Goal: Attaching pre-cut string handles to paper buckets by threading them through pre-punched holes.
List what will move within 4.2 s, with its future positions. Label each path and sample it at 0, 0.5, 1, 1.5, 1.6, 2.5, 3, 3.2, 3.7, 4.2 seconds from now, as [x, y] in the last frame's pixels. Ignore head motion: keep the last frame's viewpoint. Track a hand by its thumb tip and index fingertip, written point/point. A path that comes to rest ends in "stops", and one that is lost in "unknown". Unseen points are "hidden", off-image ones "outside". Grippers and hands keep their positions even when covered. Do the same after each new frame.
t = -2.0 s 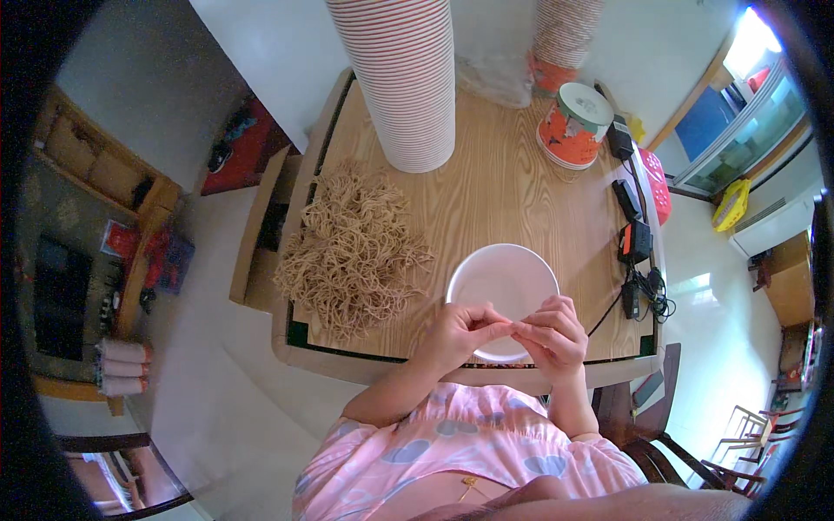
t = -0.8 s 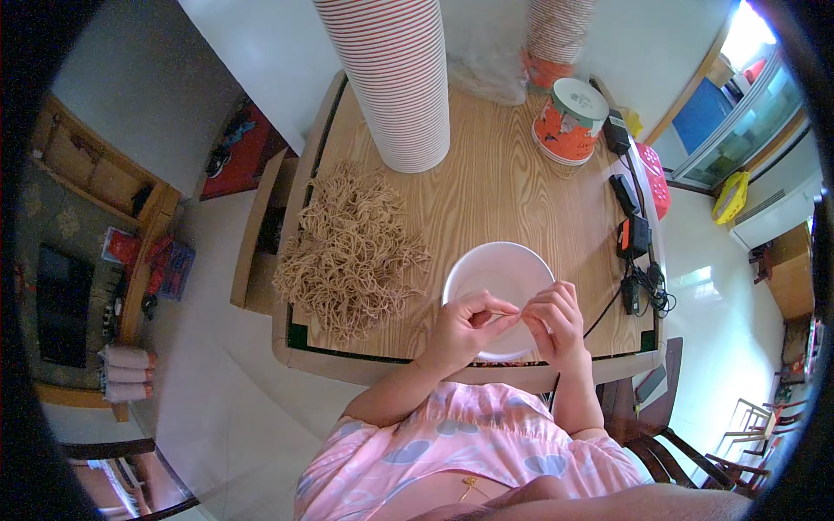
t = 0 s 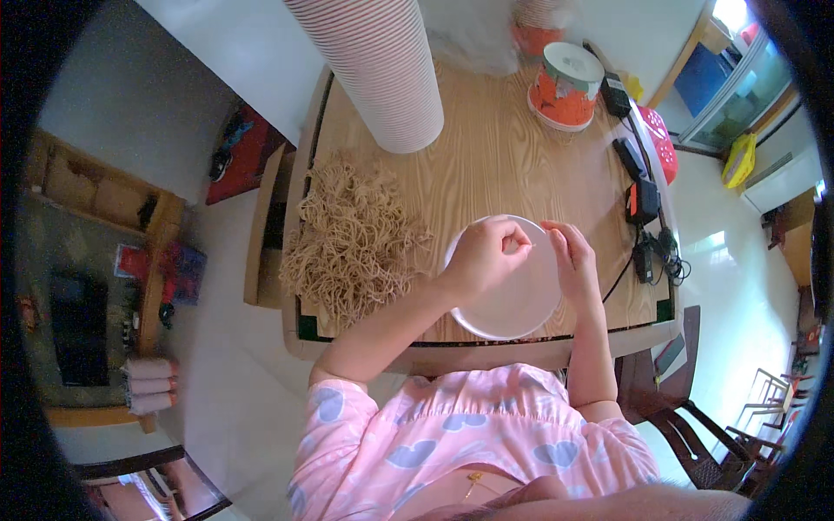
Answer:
orange paper bucket with white inside: [503, 279] [489, 286] [487, 286] [486, 285] [486, 285] [490, 292] stops
tan string handle: [533, 245] [511, 239] [506, 244] [504, 241] [505, 241] [522, 288] [534, 283] [530, 267] [528, 273] [531, 283]
left hand: [527, 249]/[519, 247] [521, 245]/[518, 247] [518, 249]/[514, 249] [518, 244]/[513, 248] [518, 244]/[512, 247] [523, 292]/[518, 293] [528, 288]/[528, 281] [521, 277]/[521, 270] [516, 281]/[515, 278] [525, 286]/[524, 282]
right hand: [558, 231]/[549, 226] [552, 254]/[543, 244] [545, 248]/[534, 243] [539, 242]/[528, 238] [537, 239]/[526, 235] [532, 299]/[537, 285] [535, 284]/[543, 280] [538, 269]/[538, 266] [552, 251]/[542, 253] [552, 263]/[540, 266]

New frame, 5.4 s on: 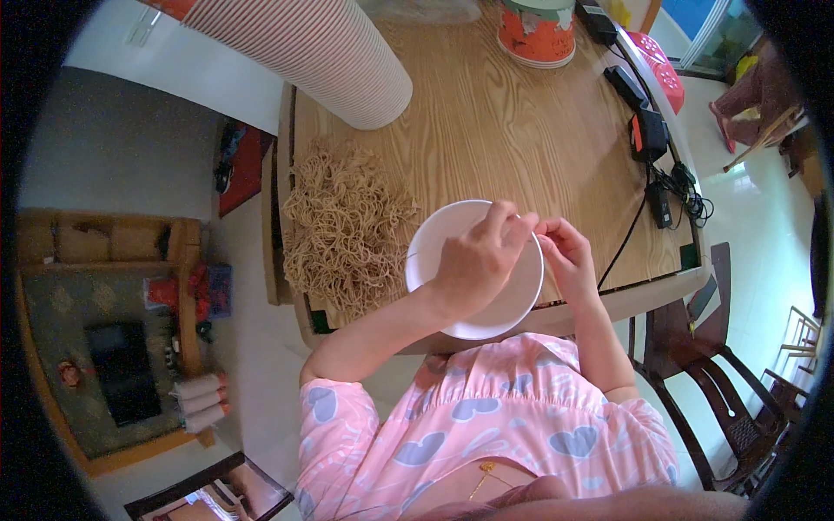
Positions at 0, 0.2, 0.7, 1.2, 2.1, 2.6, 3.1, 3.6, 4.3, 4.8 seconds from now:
orange paper bucket with white inside: [474, 268] [469, 280] [481, 295] [458, 313] [431, 325] [440, 316] [454, 319] [443, 322] stops
tan string handle: [533, 233] [525, 228] [494, 213] [489, 223] [471, 245] [482, 223] [483, 223] [474, 232] [478, 236] [477, 238]
left hand: [518, 245]/[524, 232] [509, 238]/[511, 225] [488, 227]/[479, 214] [486, 218]/[487, 220] [461, 227]/[467, 230] [484, 231]/[491, 226] [482, 225]/[486, 227] [461, 227]/[468, 230] [464, 232]/[477, 227] [471, 234]/[479, 232]
right hand: [537, 237]/[535, 236] [534, 227]/[534, 225] [496, 199]/[496, 193] [490, 223]/[480, 207] [483, 248]/[479, 241] [481, 219]/[480, 216] [479, 219]/[477, 212] [485, 236]/[482, 230] [484, 236]/[481, 229] [480, 235]/[476, 232]

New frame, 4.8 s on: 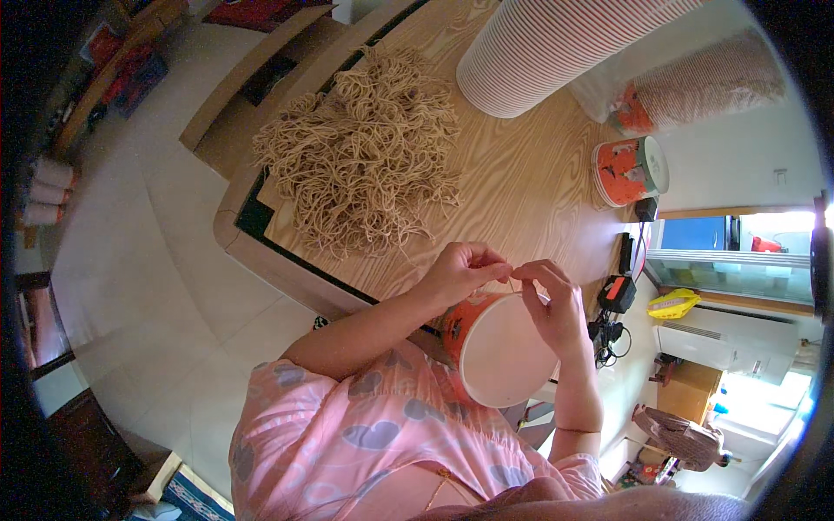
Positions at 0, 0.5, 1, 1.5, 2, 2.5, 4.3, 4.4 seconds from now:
tan string handle: [512, 280] [520, 282] [527, 284] stops
left hand: [508, 271]/[507, 272] [517, 268]/[513, 270] [528, 273]/[523, 271] [530, 278]/[527, 277] [529, 284]/[525, 282] [529, 282]/[522, 278] stops
right hand: [525, 283]/[522, 278] [527, 280]/[531, 274] [535, 281]/[534, 275] [540, 280]/[540, 276] [546, 276]/[543, 276] [538, 275]/[534, 282] [535, 283]/[537, 281] [535, 283]/[537, 281]

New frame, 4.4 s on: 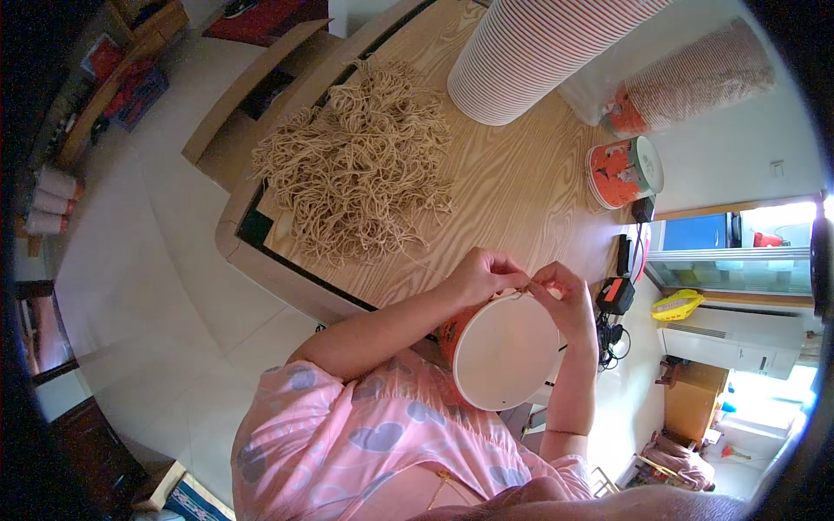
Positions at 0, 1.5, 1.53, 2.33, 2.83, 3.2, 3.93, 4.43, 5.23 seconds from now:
right hand: [529, 286]/[532, 284] [530, 285]/[530, 284] [530, 285]/[530, 285] [530, 290]/[537, 279] [535, 285]/[539, 278] [533, 289]/[538, 282] [545, 275]/[549, 273] [519, 287]/[520, 289] [527, 285]/[527, 287]

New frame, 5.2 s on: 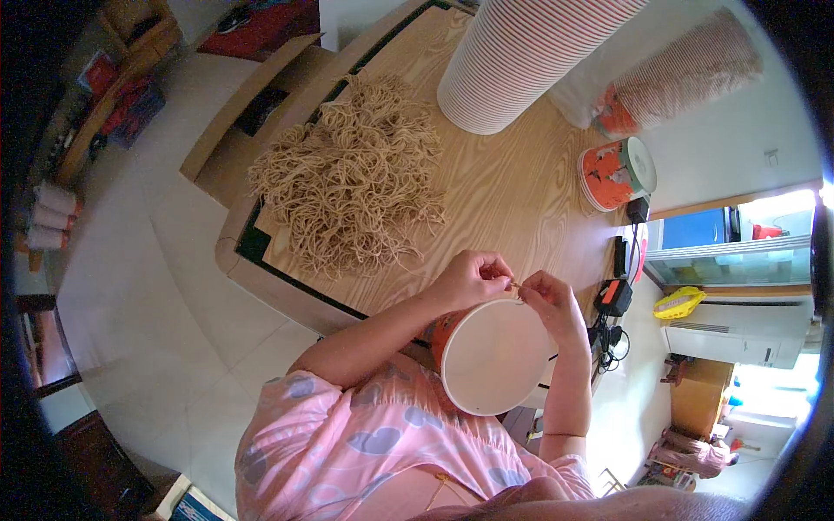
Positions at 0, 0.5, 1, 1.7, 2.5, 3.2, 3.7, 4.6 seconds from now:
tan string handle: [515, 287] [517, 291] [518, 300] [517, 300] [510, 296] [520, 288] [518, 293] [513, 307]
left hand: [507, 281]/[508, 281] [513, 287]/[515, 280] [509, 295]/[515, 293] [513, 295]/[516, 292] [512, 282]/[510, 282] [512, 272]/[508, 268] [482, 245]/[478, 243] [497, 280]/[497, 275]
right hand: [521, 291]/[522, 293] [520, 288]/[519, 293] [522, 295]/[523, 298] [521, 295]/[523, 296] [521, 287]/[520, 294] [523, 275]/[520, 283] [519, 295]/[519, 302] [524, 311]/[528, 310]

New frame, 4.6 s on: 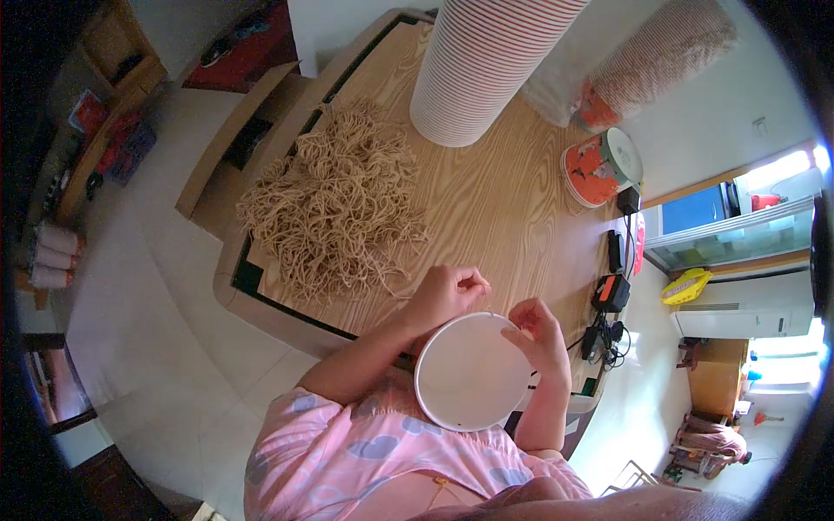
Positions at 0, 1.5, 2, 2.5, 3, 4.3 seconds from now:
tan string handle: [503, 317] [503, 330] [503, 331] [498, 344] [501, 345] [506, 337]
left hand: [486, 292]/[485, 287] [494, 321]/[492, 314] [492, 323]/[490, 317] [490, 334]/[492, 328] [489, 340]/[493, 331] [488, 318]/[487, 310]
right hand: [514, 319]/[519, 318] [506, 335]/[508, 323] [511, 338]/[514, 332] [505, 352]/[510, 341] [502, 355]/[505, 341] [512, 344]/[513, 337]

